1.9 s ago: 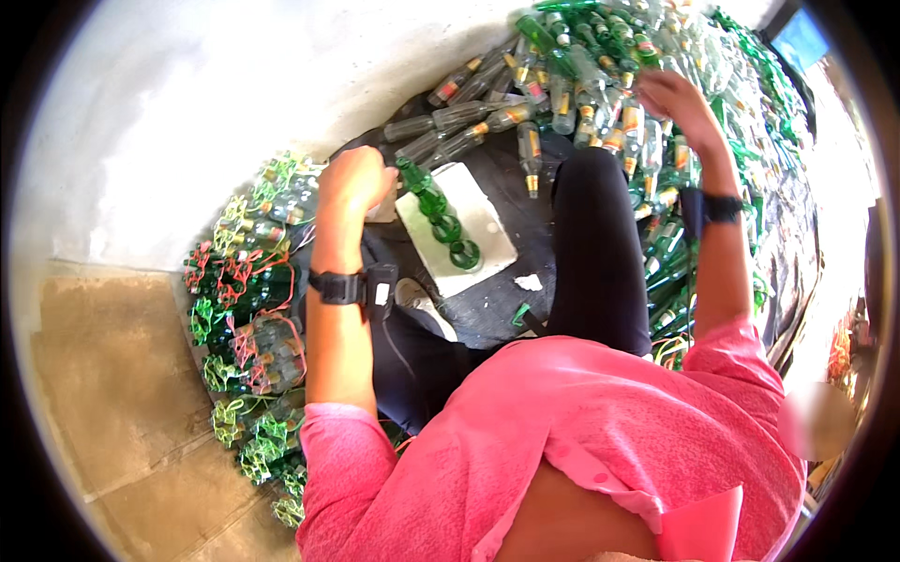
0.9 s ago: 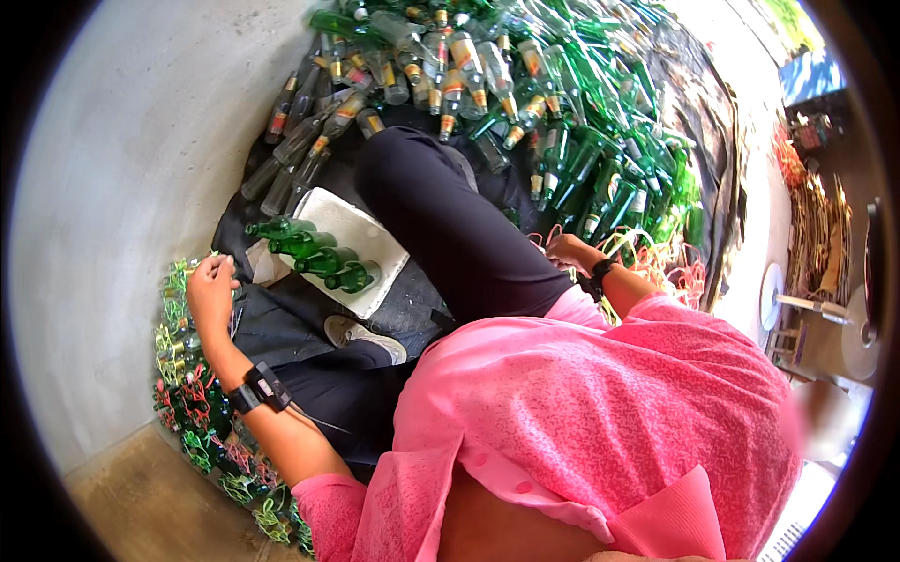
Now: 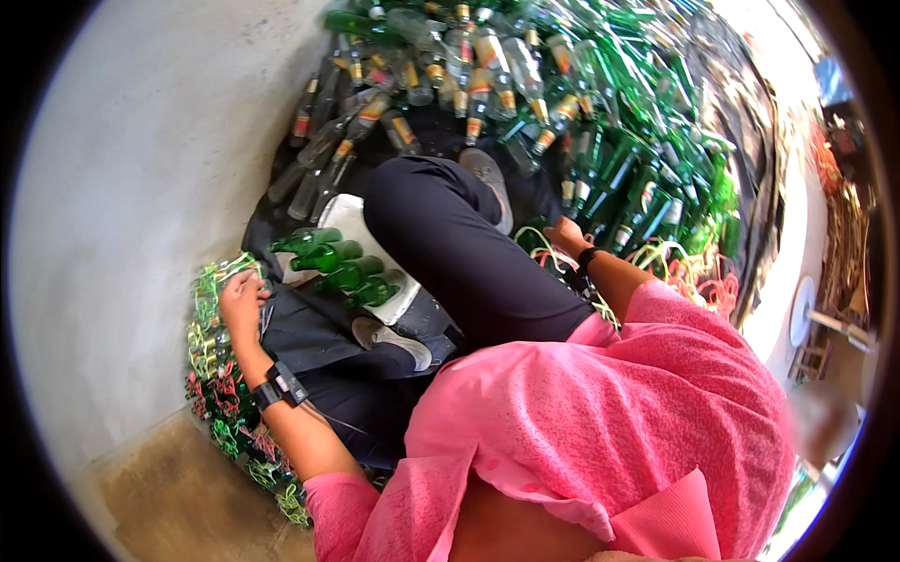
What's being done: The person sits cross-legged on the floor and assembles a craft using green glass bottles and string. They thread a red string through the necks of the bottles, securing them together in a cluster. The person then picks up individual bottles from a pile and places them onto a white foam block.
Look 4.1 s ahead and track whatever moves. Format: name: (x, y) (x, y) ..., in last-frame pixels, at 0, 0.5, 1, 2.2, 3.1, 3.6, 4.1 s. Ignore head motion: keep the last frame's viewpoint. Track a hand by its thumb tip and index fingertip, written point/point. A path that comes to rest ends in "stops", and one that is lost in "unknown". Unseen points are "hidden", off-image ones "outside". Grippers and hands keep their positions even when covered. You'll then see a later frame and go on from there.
plain green glass bottle: hidden hidden (540, 157) (197, 211) (186, 282) (268, 298) (322, 306)
left hand: (254, 274)/(255, 271) (266, 265)/(266, 263) (250, 257)/(251, 257) (170, 290)/(189, 284) (158, 335)/(179, 322) (223, 282)/(233, 299) (300, 293)/(299, 305)
right hand: (548, 230)/(557, 233) (524, 228)/(543, 223) (526, 180)/(545, 149) (209, 171)/(207, 169) (231, 151)/(226, 142) (237, 129)/(231, 128) (240, 161)/(236, 158)

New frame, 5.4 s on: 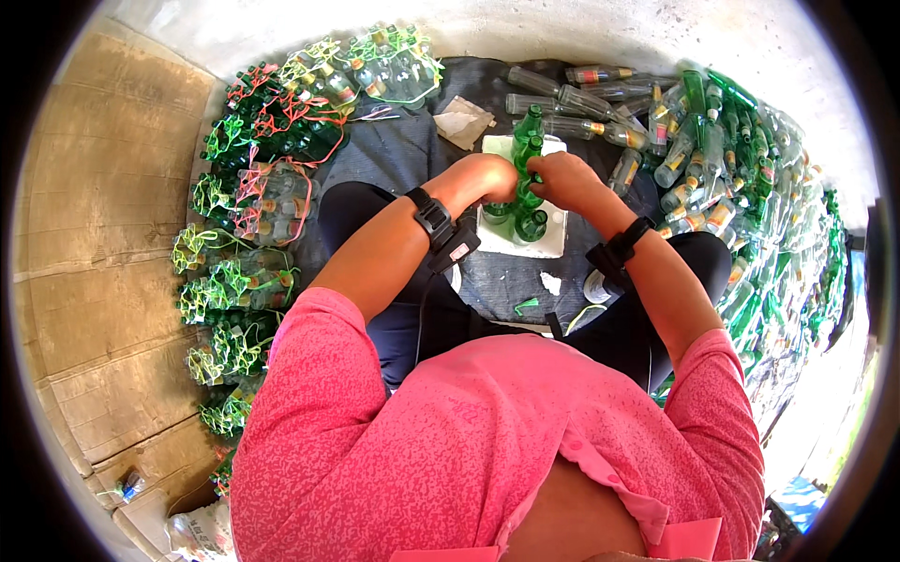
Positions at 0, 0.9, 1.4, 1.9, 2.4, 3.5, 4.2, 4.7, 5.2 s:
green bottle with white neck label: hidden hidden (760, 146) (760, 146) (760, 146) (760, 146) (762, 144) (706, 36) (512, 37)
left hand: (506, 196)/(484, 201) (487, 178)/(489, 175) (539, 154)/(522, 145) (537, 157)/(529, 143) (510, 131)/(524, 125) (485, 88)/(481, 78) (482, 87)/(478, 79) (540, 43)/(534, 0) (529, 51)/(511, 37)
right hand: (533, 188)/(536, 177) (562, 175)/(554, 169) (570, 145)/(571, 139) (576, 147)/(573, 141) (631, 118)/(628, 117) (759, 176)/(749, 176) (769, 164)/(763, 166) (748, 83)/(736, 89) (627, 40)/(599, 70)

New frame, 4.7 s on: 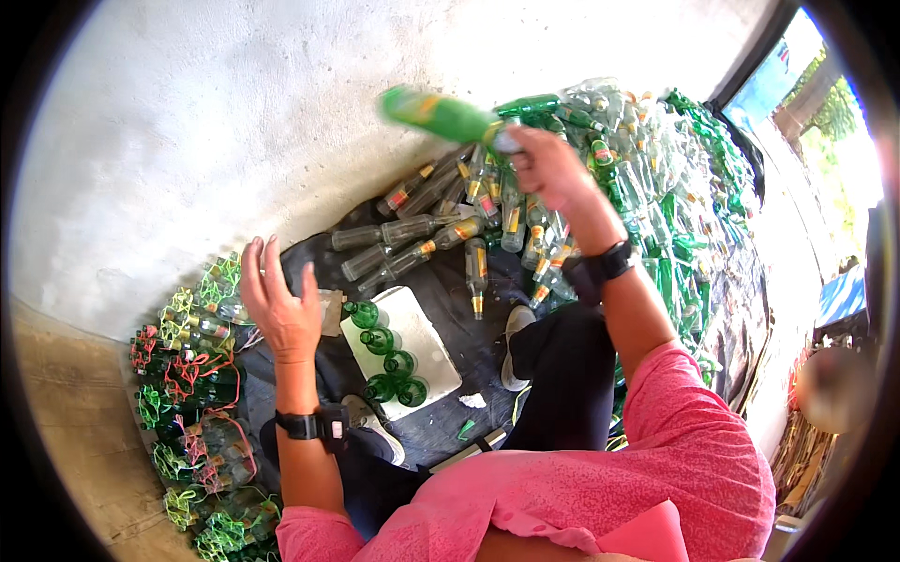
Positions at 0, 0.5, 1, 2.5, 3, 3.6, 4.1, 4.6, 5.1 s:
green bottle with white neck label: (447, 118) (282, 279) (310, 322) (363, 359) stops
left hand: (305, 266)/(273, 239) (303, 279)/(284, 274) (309, 293)/(302, 292) (369, 350)/(353, 349) (373, 362)/(360, 354) (336, 343)/(343, 336) (357, 288)/(345, 288) (365, 294)/(354, 301) (368, 298)/(357, 300)
right hand: (514, 127)/(507, 144) (341, 258)/(345, 291) (488, 152)/(479, 156) (380, 337)/(377, 327) (383, 338)/(377, 323) (401, 324)/(389, 316) (403, 297)/(399, 280) (413, 286)/(413, 273) (414, 286)/(415, 273)

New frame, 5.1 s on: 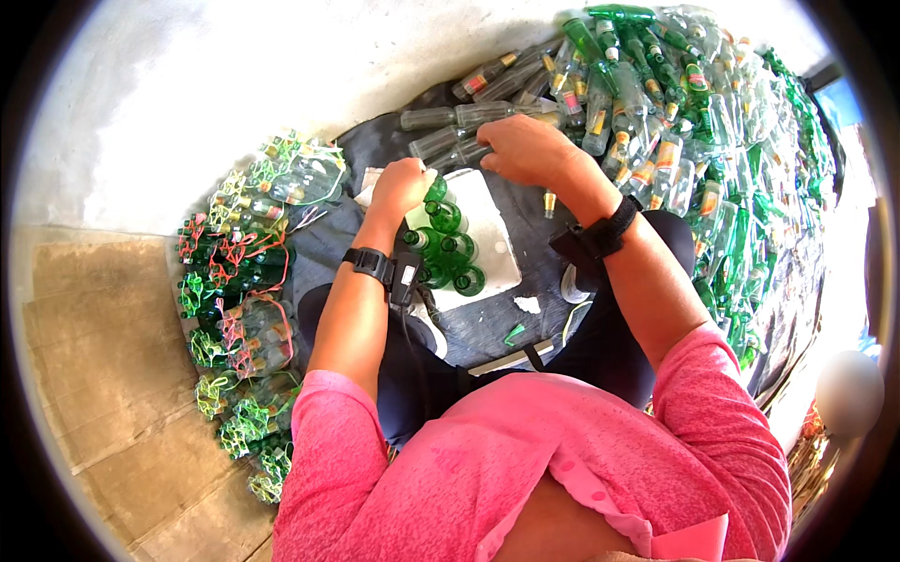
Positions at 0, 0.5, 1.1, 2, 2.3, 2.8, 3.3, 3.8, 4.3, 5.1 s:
green bottle with red label: (696, 80) (696, 80) (696, 80) (696, 80) (696, 80) (696, 80) (698, 87) (700, 81) (583, 2) (339, 177)
left hand: (434, 174)/(422, 177) (434, 177)/(418, 175) (404, 171)/(385, 156) (399, 165)/(387, 153) (395, 168)/(381, 156) (369, 171)/(357, 166) (357, 169)/(347, 164) (354, 162)/(346, 156) (372, 128)/(345, 92) (336, 146)/(324, 148)
right hand: (489, 160)/(491, 147) (492, 163)/(492, 155) (500, 152)/(502, 143) (599, 57)/(585, 60) (704, 115)/(699, 120) (709, 156)/(706, 157) (705, 131)/(710, 130) (699, 109)/(709, 122) (653, 43)/(633, 56) (442, 125)/(439, 135)

